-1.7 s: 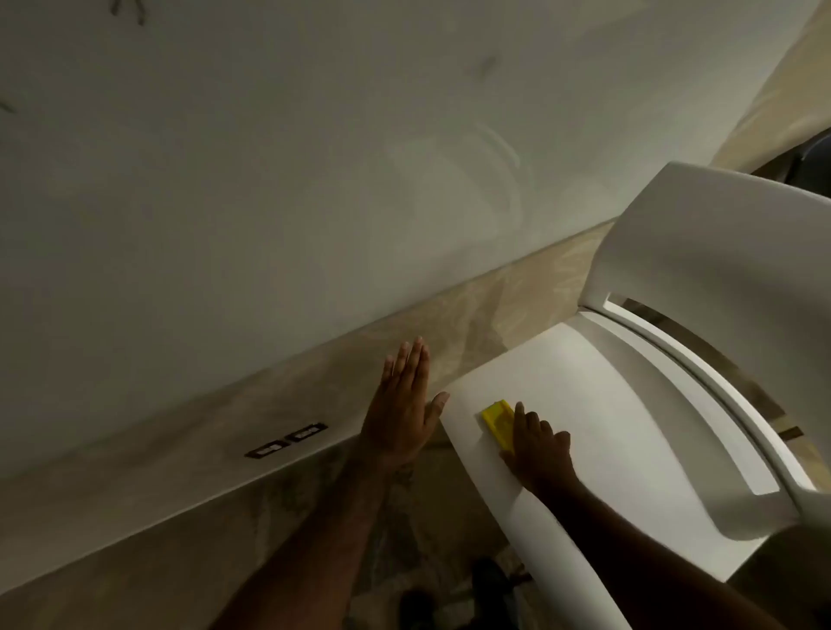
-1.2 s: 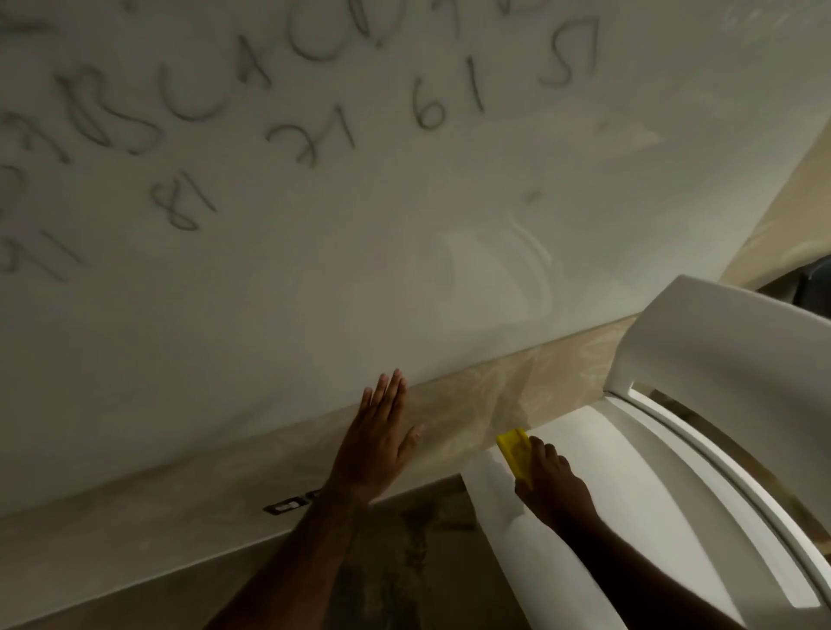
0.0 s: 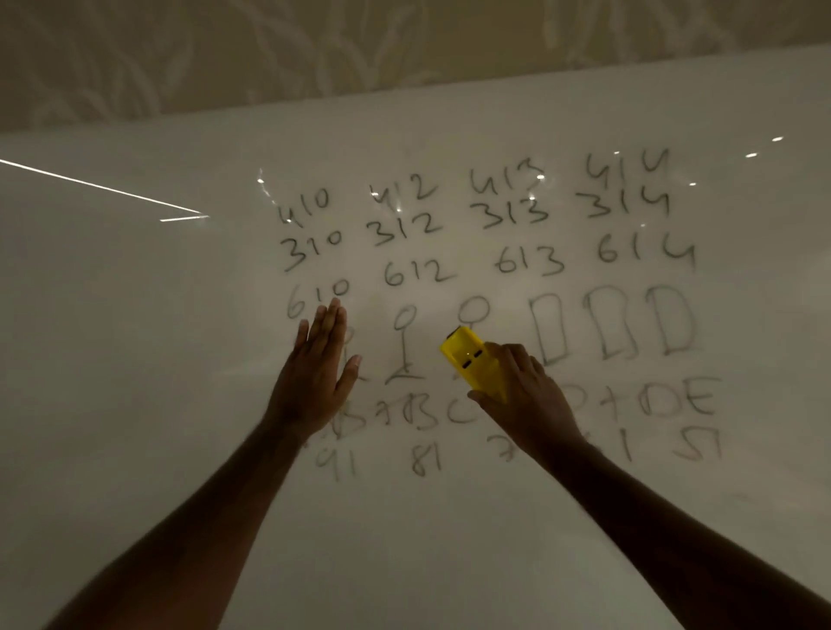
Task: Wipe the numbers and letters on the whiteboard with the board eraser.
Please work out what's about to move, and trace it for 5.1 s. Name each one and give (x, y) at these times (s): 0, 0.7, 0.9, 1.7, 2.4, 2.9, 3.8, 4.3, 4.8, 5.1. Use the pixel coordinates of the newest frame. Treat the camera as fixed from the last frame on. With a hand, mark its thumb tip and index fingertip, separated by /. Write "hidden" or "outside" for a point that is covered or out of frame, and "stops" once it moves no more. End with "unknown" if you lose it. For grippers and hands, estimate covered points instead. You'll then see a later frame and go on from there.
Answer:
yellow board eraser: (476, 364) (349, 240) (328, 220) (308, 226) (324, 216) (311, 258) (311, 210) (345, 187) (368, 244) (367, 179)
left hand: (353, 354)/(336, 309) (271, 271)/(250, 233) (269, 264)/(250, 229) (270, 264)/(249, 229) (268, 265)/(249, 230) (267, 265)/(249, 231) (260, 265)/(249, 232) (268, 254)/(255, 220) (279, 240)/(265, 205) (290, 229)/(274, 194)
right hand: (469, 395)/(488, 348) (355, 267)/(366, 224) (335, 245)/(345, 208) (320, 240)/(315, 210) (335, 225)/(335, 193) (329, 267)/(316, 239) (320, 230)/(321, 200) (356, 203)/(362, 173) (384, 249)/(381, 225) (378, 199)/(384, 174)

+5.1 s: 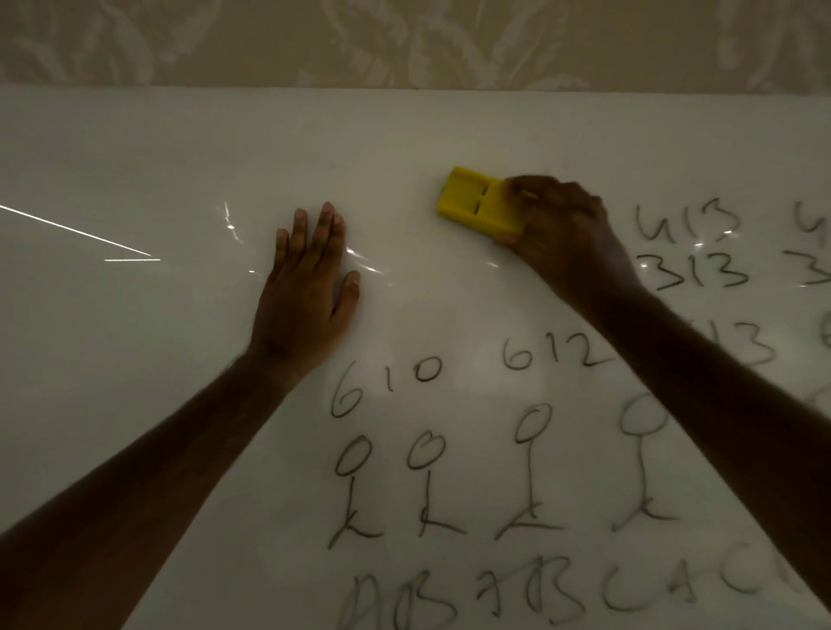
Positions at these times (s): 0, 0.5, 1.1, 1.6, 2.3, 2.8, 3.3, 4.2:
yellow board eraser: (484, 205) (537, 226) (564, 242) (564, 291) (612, 284) (630, 252) (706, 196) (717, 285)
left hand: (349, 271)/(328, 216) (369, 266)/(355, 213) (422, 254)/(400, 201) (438, 254)/(412, 196) (503, 256)/(482, 198) (533, 255)/(511, 196) (567, 253)/(545, 194) (587, 258)/(567, 200)
right hand: (502, 236)/(510, 200) (558, 248)/(567, 212) (586, 261)/(594, 227) (593, 319)/(588, 276) (648, 309)/(644, 269) (657, 281)/(655, 245) (717, 233)/(725, 198) (749, 313)/(747, 272)

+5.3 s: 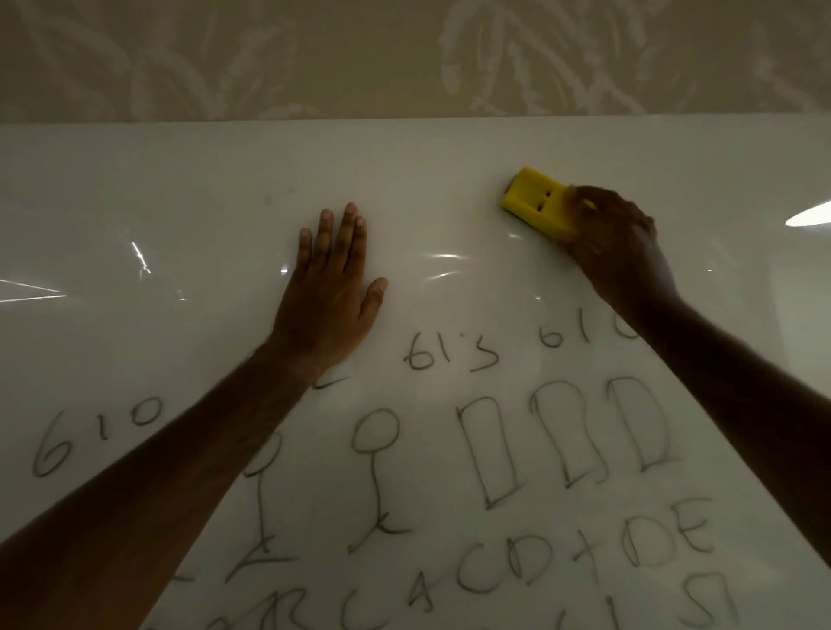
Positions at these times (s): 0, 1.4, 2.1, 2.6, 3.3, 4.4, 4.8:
yellow board eraser: (544, 207) (632, 212) (637, 262) (630, 300) (556, 296) (518, 318) (467, 382)
left hand: (379, 276)/(355, 218) (401, 274)/(373, 215) (403, 279)/(373, 216) (399, 276)/(374, 216) (381, 274)/(374, 219) (380, 274)/(374, 220) (361, 285)/(356, 229)
right hand: (558, 232)/(564, 201) (644, 237)/(652, 204) (653, 291)/(664, 255) (643, 327)/(649, 283) (575, 326)/(576, 281) (536, 342)/(530, 298) (495, 396)/(483, 354)

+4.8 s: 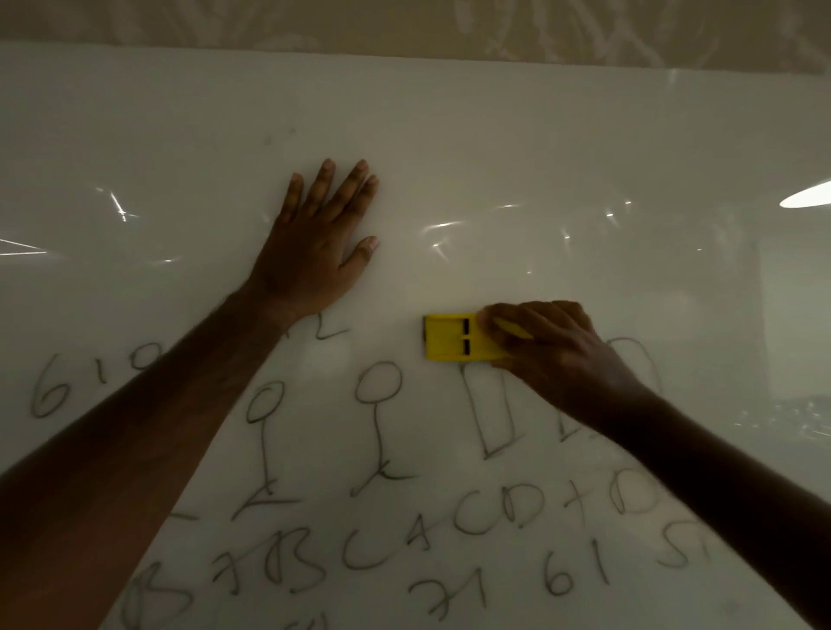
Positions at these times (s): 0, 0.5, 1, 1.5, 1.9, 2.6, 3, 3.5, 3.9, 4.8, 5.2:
yellow board eraser: (470, 338) (401, 339) (337, 302) (317, 276) (345, 304) (285, 272) (256, 355) (173, 376) (143, 325) (109, 420) (48, 413)
left hand: (365, 237)/(361, 178) (311, 225)/(307, 171) (260, 244)/(258, 188) (236, 252)/(236, 196) (139, 245)/(135, 184) (78, 256)/(70, 194) (39, 278)/(46, 219) (31, 288)/(33, 229) (28, 291)/(32, 236) (12, 299)/(10, 244) (10, 300)/(10, 245)
right hand: (498, 351)/(487, 310) (431, 359)/(416, 315) (371, 337)/(361, 289) (344, 309)/(340, 259) (369, 332)/(363, 285) (299, 305)/(301, 255) (291, 364)/(282, 322) (209, 400)/(189, 352) (180, 356)/(163, 301) (159, 418)/(125, 381) (107, 429)/(66, 388)

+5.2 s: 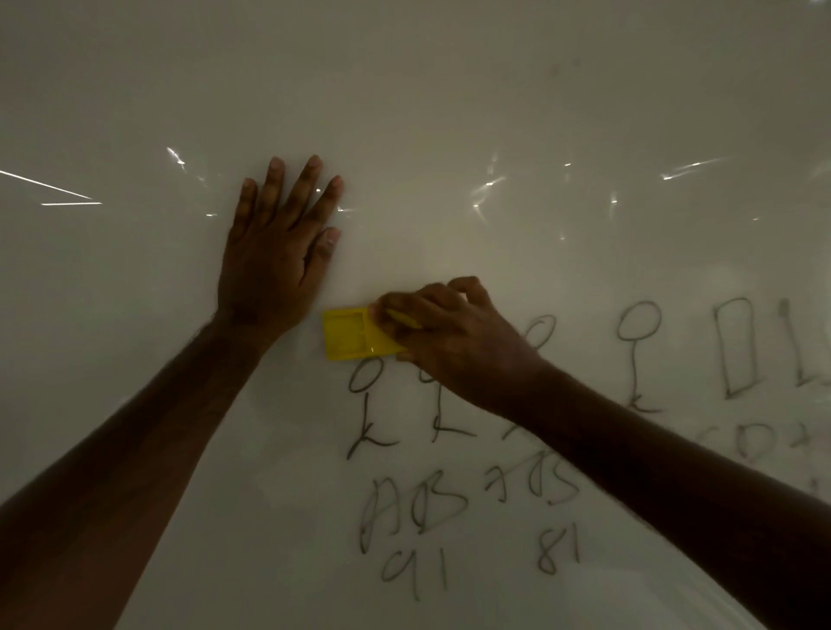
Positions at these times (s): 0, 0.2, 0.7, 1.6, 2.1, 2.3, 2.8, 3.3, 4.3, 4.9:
yellow board eraser: (367, 331) (408, 385) (381, 394) (531, 310) (567, 347) (568, 279) (643, 307) (657, 367) (748, 290) (811, 282)
left hand: (324, 226)/(324, 172) (324, 225)/(324, 173) (323, 227)/(323, 174) (356, 243)/(337, 183) (400, 247)/(382, 187) (419, 242)/(398, 181) (482, 236)/(453, 173) (523, 225)/(494, 163) (612, 238)/(587, 173) (640, 246)/(616, 180)
right hand: (412, 350)/(386, 310) (454, 374)/(428, 343) (426, 398)/(397, 368) (558, 325)/(547, 281) (597, 366)/(587, 325) (594, 307)/(595, 262) (671, 324)/(663, 284) (692, 381)/(680, 346) (777, 319)/(776, 282) outside

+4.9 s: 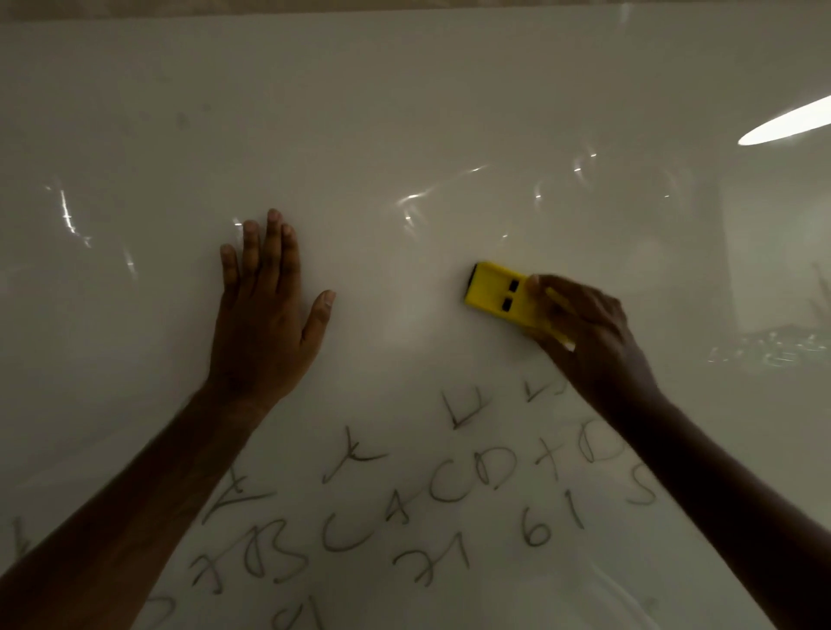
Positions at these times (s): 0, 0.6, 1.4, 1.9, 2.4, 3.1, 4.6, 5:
yellow board eraser: (512, 297) (559, 286) (591, 388) (481, 425) (453, 385) (360, 461) (236, 447) (149, 532)
left hand: (323, 288)/(279, 224) (343, 291)/(300, 228) (350, 294)/(307, 228) (341, 303)/(315, 236) (334, 308)/(316, 241) (241, 335)/(207, 266) (32, 380)/outside outside
right hand: (533, 328)/(538, 283) (577, 318)/(589, 272) (607, 417)/(605, 368) (515, 447)/(499, 407) (480, 408)/(468, 364) (401, 476)/(369, 445) (271, 462)/(240, 420) (197, 535)/(145, 505)

